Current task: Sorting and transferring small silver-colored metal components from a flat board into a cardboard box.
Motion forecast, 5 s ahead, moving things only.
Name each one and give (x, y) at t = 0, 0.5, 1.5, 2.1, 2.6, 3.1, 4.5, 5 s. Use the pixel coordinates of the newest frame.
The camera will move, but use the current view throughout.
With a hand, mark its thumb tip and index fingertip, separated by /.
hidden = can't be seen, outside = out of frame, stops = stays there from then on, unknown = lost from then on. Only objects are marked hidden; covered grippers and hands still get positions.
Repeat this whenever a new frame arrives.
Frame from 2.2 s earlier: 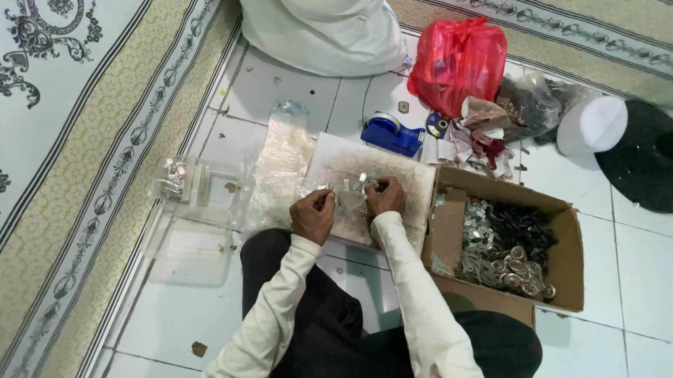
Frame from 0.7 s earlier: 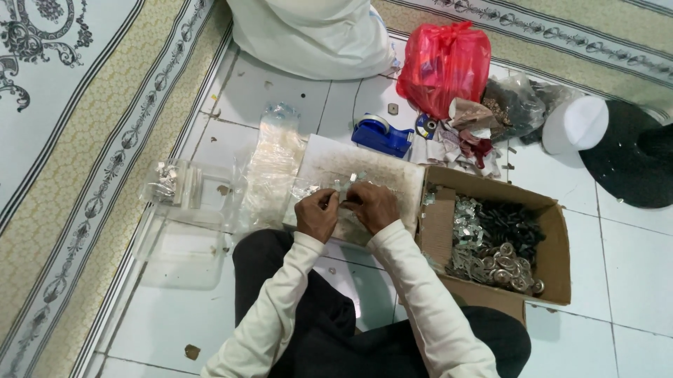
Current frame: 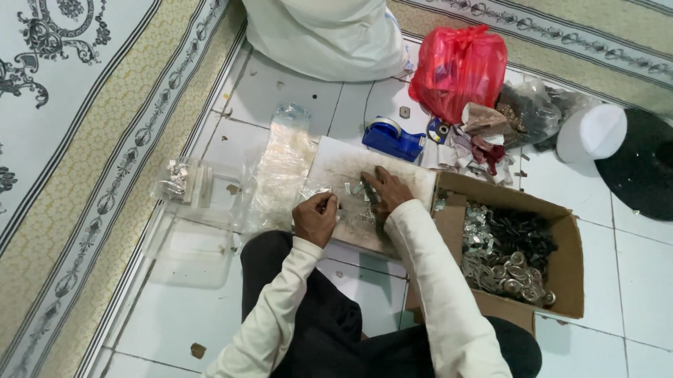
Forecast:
right hand: (376, 208)/(360, 171) (380, 202)/(380, 194) (386, 207)/(387, 197) (389, 197)/(391, 192) (355, 209)/(357, 201) (392, 189)/(387, 181) (375, 212)/(376, 203) (374, 212)/(372, 203)

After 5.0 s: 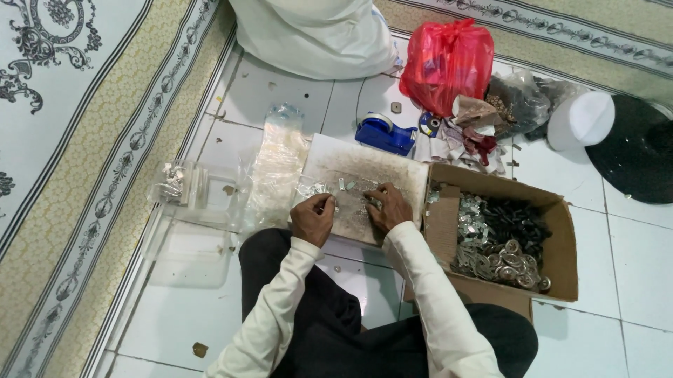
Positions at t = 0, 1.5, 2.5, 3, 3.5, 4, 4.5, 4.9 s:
small rectangular silver metal piece: (342, 184) (342, 184) (342, 184) (342, 184) (342, 184) (342, 184) (343, 186) (347, 197)
left hand: (332, 199)/(332, 198) (331, 200)/(332, 198) (339, 198)/(340, 196) (333, 197)/(335, 196) (321, 199)/(322, 197) (316, 200)/(317, 198) (317, 200)/(319, 198) (331, 200)/(332, 200)
right hand: (369, 207)/(367, 197) (381, 210)/(371, 193) (350, 202)/(346, 199) (342, 200)/(341, 199) (363, 184)/(369, 175) (349, 187)/(355, 180) (346, 192)/(352, 184) (349, 201)/(365, 198)

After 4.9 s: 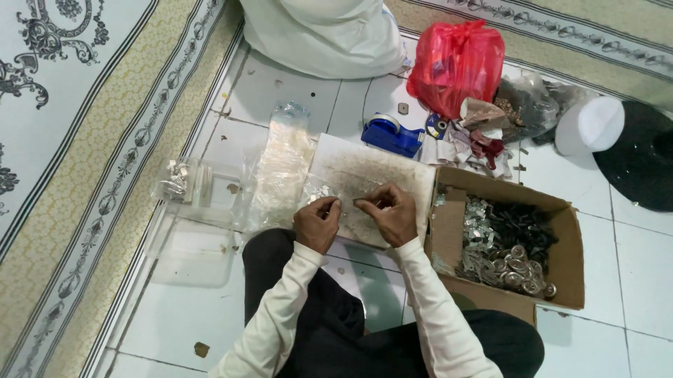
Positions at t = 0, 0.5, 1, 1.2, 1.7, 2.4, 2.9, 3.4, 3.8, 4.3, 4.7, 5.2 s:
small clear plastic bag of silver metal pieces: (320, 193) (323, 197) (387, 205) (403, 230) (405, 243) (402, 216) (399, 218) (394, 204) (375, 213) (374, 204) stops
left hand: (336, 203)/(337, 203) (341, 204)/(343, 202) (365, 178)/(359, 156) (382, 184)/(388, 162) (390, 221)/(405, 212) (394, 203)/(388, 199) (390, 191)/(392, 181) (389, 183)/(398, 176) (354, 281)/(358, 265) (355, 228)/(364, 209) (337, 234)/(349, 228) (346, 242)/(348, 233)
right hand: (355, 204)/(371, 201) (357, 211)/(352, 210) (393, 194)/(396, 192) (415, 196)/(415, 197) (427, 238)/(429, 238) (429, 213)/(430, 193) (422, 200)/(422, 192) (418, 197)/(414, 188) (361, 293)/(365, 275) (384, 235)/(380, 213) (385, 253)/(372, 231) (383, 244)/(378, 234)

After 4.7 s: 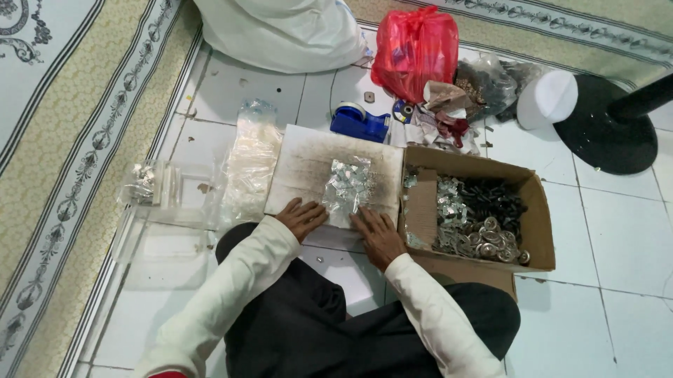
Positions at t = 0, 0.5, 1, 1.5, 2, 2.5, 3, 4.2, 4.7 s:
left hand: (317, 222)/(327, 215) (326, 230)/(328, 220) (331, 211)/(320, 219) (337, 205)/(320, 216) (340, 216)/(331, 213) (333, 216)/(333, 214) (329, 218)/(330, 214) (338, 221)/(337, 217) (336, 217)/(337, 212)
right hand: (366, 238)/(351, 216) (363, 228)/(357, 218) (358, 220)/(368, 204) (357, 217)/(366, 198) (348, 221)/(354, 214) (353, 225)/(350, 218) (356, 223)/(355, 221) (361, 230)/(356, 226) (361, 222)/(360, 220)

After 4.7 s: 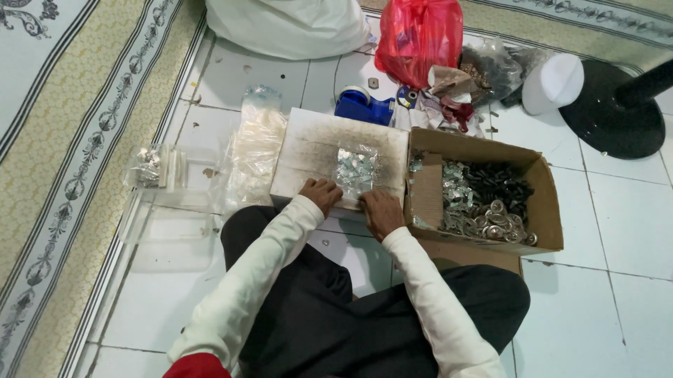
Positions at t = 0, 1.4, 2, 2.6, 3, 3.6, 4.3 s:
left hand: (338, 200)/(338, 195) (343, 196)/(340, 192) (342, 186)/(340, 182) (341, 185)/(339, 177) (344, 197)/(349, 191) (355, 207)/(361, 186) (357, 208)/(361, 184)
right hand: (363, 202)/(362, 200) (363, 198)/(365, 198) (366, 191)/(367, 187) (367, 189)/(370, 185) (368, 190)/(368, 186) (372, 184)/(376, 177) (396, 98)/(390, 95)

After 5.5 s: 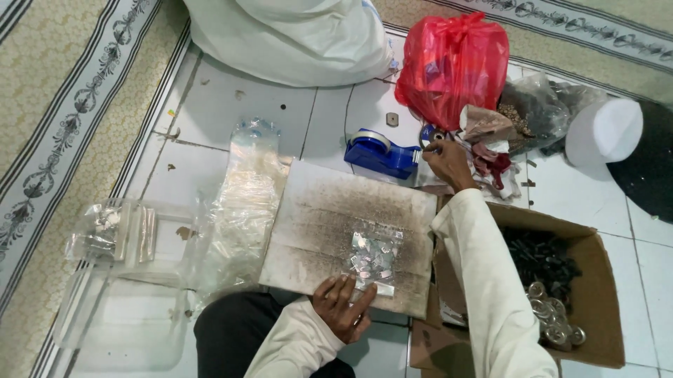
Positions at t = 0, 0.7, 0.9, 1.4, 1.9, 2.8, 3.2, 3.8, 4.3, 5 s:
strip of clear adhesive tape: (420, 153) (417, 155) (417, 156) (437, 157) (397, 207) (365, 272) (365, 272) (367, 268) hidden hidden
right hand: (424, 155)/(426, 151) (416, 158)/(428, 152) (418, 158)/(430, 154) (445, 163)/(449, 155) (402, 221)/(394, 191) (370, 276)/(366, 257) (370, 278)/(368, 256) (372, 269)/(378, 241) (390, 257)/(394, 238) (375, 287)/(384, 288)

